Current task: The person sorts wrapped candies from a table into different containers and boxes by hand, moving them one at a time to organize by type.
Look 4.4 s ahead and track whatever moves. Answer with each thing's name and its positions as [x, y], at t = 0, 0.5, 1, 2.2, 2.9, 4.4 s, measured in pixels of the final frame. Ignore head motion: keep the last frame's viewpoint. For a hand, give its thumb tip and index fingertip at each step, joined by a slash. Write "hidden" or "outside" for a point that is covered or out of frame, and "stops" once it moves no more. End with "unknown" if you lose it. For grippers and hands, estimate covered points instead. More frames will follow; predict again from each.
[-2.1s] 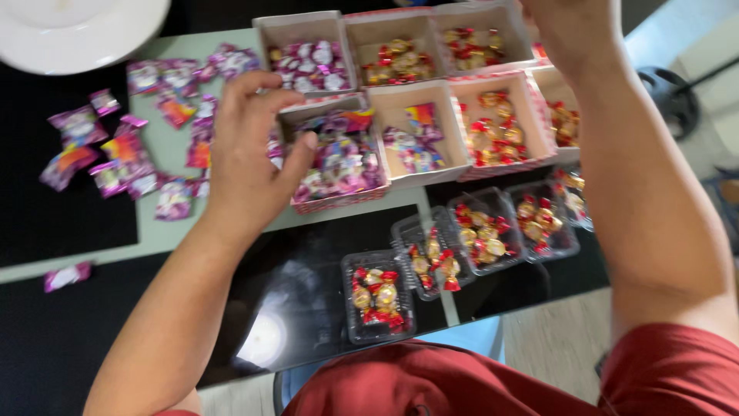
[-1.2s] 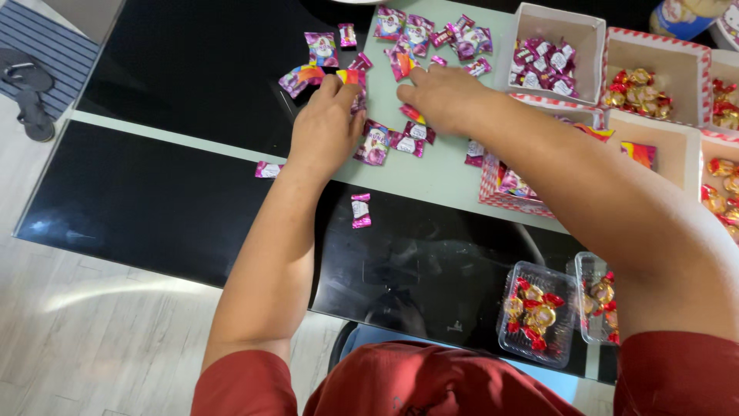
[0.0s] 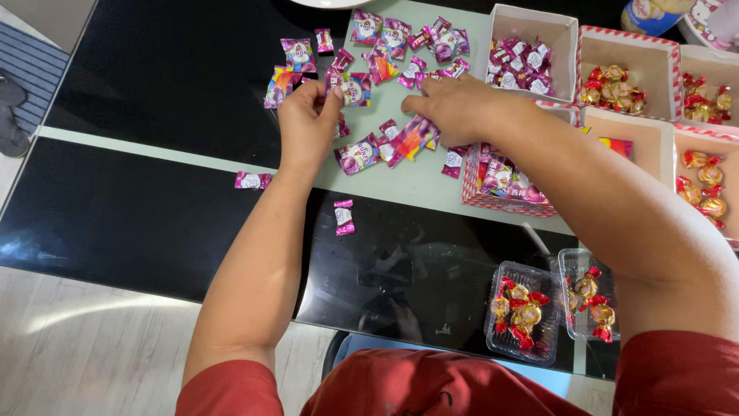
purple prune candy packet: [350, 88] [371, 114] [375, 116] [635, 124] outside hidden
purple prune candy packet: [412, 139] [410, 141] [412, 178] [654, 114] outside hidden
left hand: [339, 91]/[336, 102] [363, 107]/[359, 114] [369, 110]/[360, 112] [461, 205]/[467, 176] [626, 285]/[643, 254] [300, 191]/[276, 152]
right hand: [447, 134]/[410, 110] [435, 134]/[424, 118] [429, 185]/[412, 163] [607, 154]/[600, 109] outside [374, 174]/[355, 150]

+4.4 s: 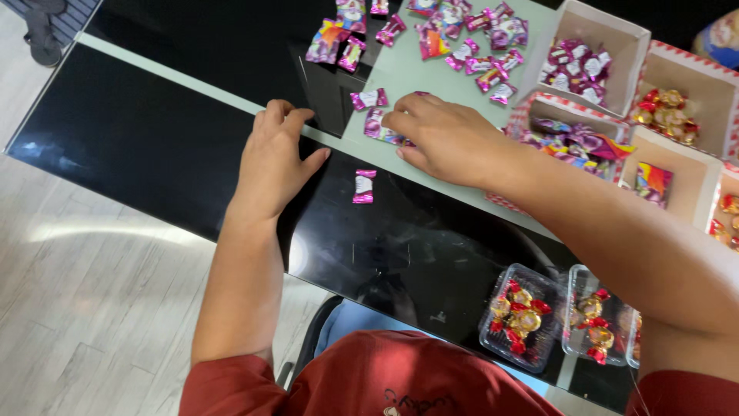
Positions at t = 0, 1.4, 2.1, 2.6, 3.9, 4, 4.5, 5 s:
purple prune candy packet: [351, 12] [351, 12] [351, 12] [351, 12] [351, 12] [351, 12] [356, 38] [382, 27]
purple prune candy packet: [327, 42] [352, 44] [559, 128] outside hidden hidden hidden hidden
purple prune candy packet: [383, 127] [445, 85] [556, 122] outside hidden hidden hidden hidden
purple prune candy packet: [423, 5] [423, 5] [423, 5] [423, 5] [423, 5] [423, 5] [409, 11] [399, 25]
left hand: [325, 158]/[309, 113] [350, 61]/[337, 22] [536, 127]/[539, 78] [738, 183]/outside [334, 45]/outside [345, 57]/[304, 7] [360, 59]/[358, 27] [392, 31]/[385, 24]
right hand: [404, 155]/[389, 126] [448, 101]/[437, 63] [546, 142]/[543, 105] outside [566, 71]/[576, 34] [502, 65]/[502, 22] [417, 37]/outside [400, 11]/[392, 7]

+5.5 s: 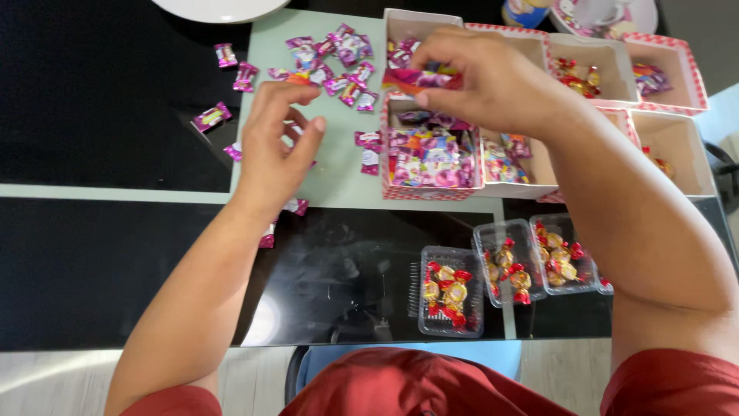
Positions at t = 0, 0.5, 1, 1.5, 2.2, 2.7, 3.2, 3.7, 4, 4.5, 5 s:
purple prune candy packet: [421, 80] [431, 108] hidden hidden hidden hidden hidden hidden hidden hidden hidden
purple prune candy packet: [430, 80] [435, 109] hidden hidden hidden hidden hidden hidden hidden hidden hidden
small purple candy: [296, 206] [296, 206] [296, 206] [296, 206] [296, 206] [296, 206] [296, 206] [311, 219] [310, 219] [352, 195] [402, 166]
small purple candy: [268, 236] [268, 236] [268, 236] [268, 236] [260, 233] [289, 203] [292, 226] [292, 226] [290, 231] [294, 229] [298, 226]
small purple candy: [234, 151] [244, 144] [253, 137] [249, 140] hidden hidden hidden hidden hidden hidden hidden
small purple candy: [296, 134] [296, 134] [296, 134] [285, 176] hidden hidden [306, 161] [329, 262] [321, 241] hidden hidden
left hand: [323, 122]/[316, 91] [302, 140]/[293, 118] [264, 212]/[252, 149] [252, 164]/[209, 108] [255, 140]/[251, 123] [271, 137]/[278, 134] [275, 143]/[282, 138] [287, 200]/[289, 181] [298, 238]/[282, 207] [298, 232]/[289, 226] [312, 226]/[314, 217]
right hand: [416, 108]/[415, 74] [442, 111]/[426, 100] [314, 170]/[282, 118] [278, 199]/[267, 172] [287, 230]/[267, 218] [312, 200]/[291, 190] [312, 164]/[310, 164] [317, 258]/[287, 189] [325, 263]/[295, 214] [337, 228]/[320, 212] [413, 180]/[394, 156]

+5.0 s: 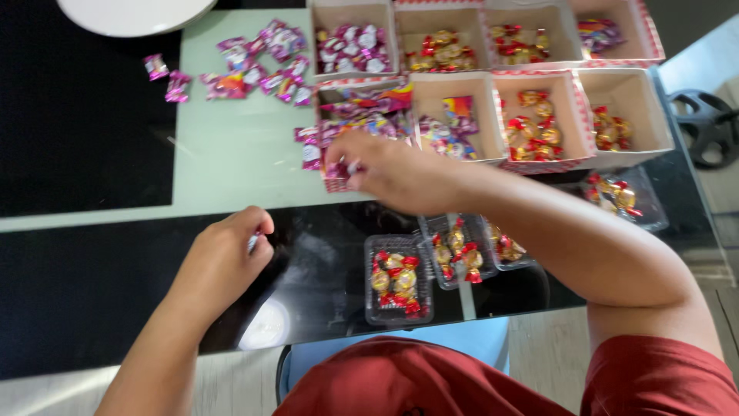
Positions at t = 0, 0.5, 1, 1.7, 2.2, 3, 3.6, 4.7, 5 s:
purple prune candy packet: [225, 86] [225, 86] [225, 86] [225, 86] [225, 86] [231, 97] [235, 104] [332, 106] [455, 91]
purple prune candy packet: [283, 42] [283, 42] [283, 42] [283, 42] [283, 42] [283, 42] [265, 46] [350, 92] [478, 84]
small purple candy: [344, 169] [678, 50] [689, 83] [524, 27] [375, 32] hidden hidden hidden hidden
small purple candy: [254, 240] [378, 210] [387, 155] [303, 119] [300, 92] hidden hidden hidden hidden
small purple candy: hidden [361, 193] [379, 159] [285, 120] [285, 100] hidden hidden hidden hidden
small purple candy: hidden [416, 210] [423, 156] [323, 122] [306, 94] hidden hidden hidden hidden
left hand: [265, 239]/[266, 229] [379, 198]/[382, 192] [381, 137]/[384, 125] [286, 106]/[274, 102] [283, 85]/[275, 77] [263, 44]/[242, 14] [236, 120]/[222, 92] [335, 138]/[317, 128] [417, 165]/[423, 119]
right hand: [358, 181]/[336, 159] [640, 53]/[647, 49] [636, 99]/[640, 88] [478, 63]/[480, 56] [378, 26]/[374, 13] [364, 44]/[361, 28] [296, 81]/[258, 49] [328, 114]/[322, 93] [455, 104]/[457, 87]

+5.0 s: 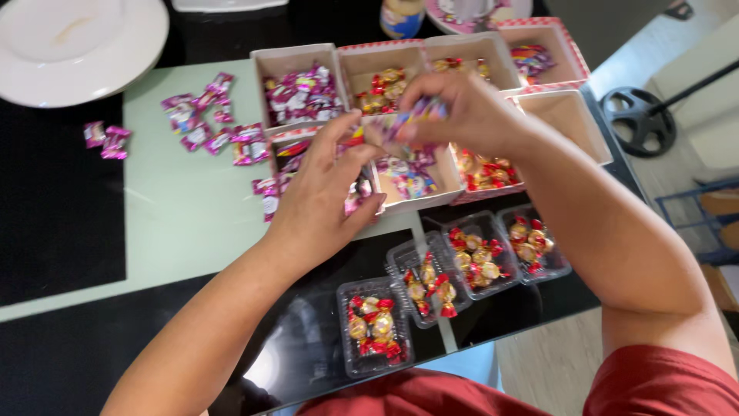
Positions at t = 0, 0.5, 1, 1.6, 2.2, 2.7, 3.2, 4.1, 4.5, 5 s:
purple prune candy packet: [406, 120] [533, 66] hidden hidden hidden hidden hidden hidden hidden hidden
purple prune candy packet: [426, 111] [529, 61] hidden hidden hidden hidden hidden hidden hidden hidden
small purple candy: [115, 142] [115, 142] [115, 142] [115, 142] hidden hidden [177, 166] [313, 144] [443, 137] [387, 74]
bunch of small purple candies: [215, 121] [215, 121] [215, 121] [215, 121] [221, 127] [207, 165] [207, 160] [511, 103] [597, 111] [550, 88]
left hand: [378, 199]/[375, 155] [450, 164]/[453, 112] [254, 141]/[228, 107] [149, 175]/[94, 141] [175, 183]/[170, 165] [186, 189]/[164, 167] [173, 171]/[170, 163] [322, 154]/[322, 137] [450, 146]/[456, 131] [399, 86]/[402, 75]
right hand: [407, 133]/[407, 117] [553, 42]/[565, 34] unknown

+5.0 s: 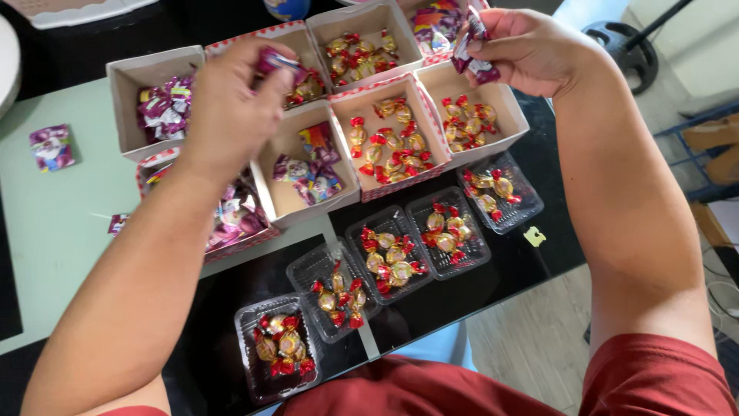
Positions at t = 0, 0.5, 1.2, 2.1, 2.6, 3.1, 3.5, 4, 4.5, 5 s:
purple prune candy packet: [52, 148] [52, 148] [52, 148] [42, 156] [34, 162] [73, 182] [67, 181] [68, 174] [70, 173] [51, 163]
small purple candy: [278, 64] [151, 80] hidden hidden hidden hidden hidden hidden hidden hidden
bunch of small purple candies: [472, 49] [354, 70] [259, 74] hidden hidden hidden hidden hidden hidden hidden
small purple candy: [146, 242] [146, 242] [146, 242] [146, 242] [146, 242] [138, 200] [132, 162] [122, 109] hidden hidden
small purple candy: [119, 223] [119, 223] [119, 223] [119, 223] [98, 242] [109, 282] [126, 264] [103, 107] hidden hidden
left hand: [289, 77]/[291, 63] [159, 91]/[157, 79] [100, 98]/[80, 79] [49, 169]/[36, 153] [40, 161]/[14, 144] [75, 172]/[60, 155] [72, 172]/[54, 153] [73, 166]/[60, 148] [79, 167]/[61, 145] [49, 153]/[50, 157]
right hand: [470, 47]/[456, 37] [347, 71]/[336, 67] [253, 75]/[242, 69] [101, 205]/[65, 194] [132, 238]/[83, 227] [121, 284]/[83, 276] [126, 261]/[116, 256] [101, 115]/[88, 96] [141, 296]/[130, 293] [37, 169]/outside

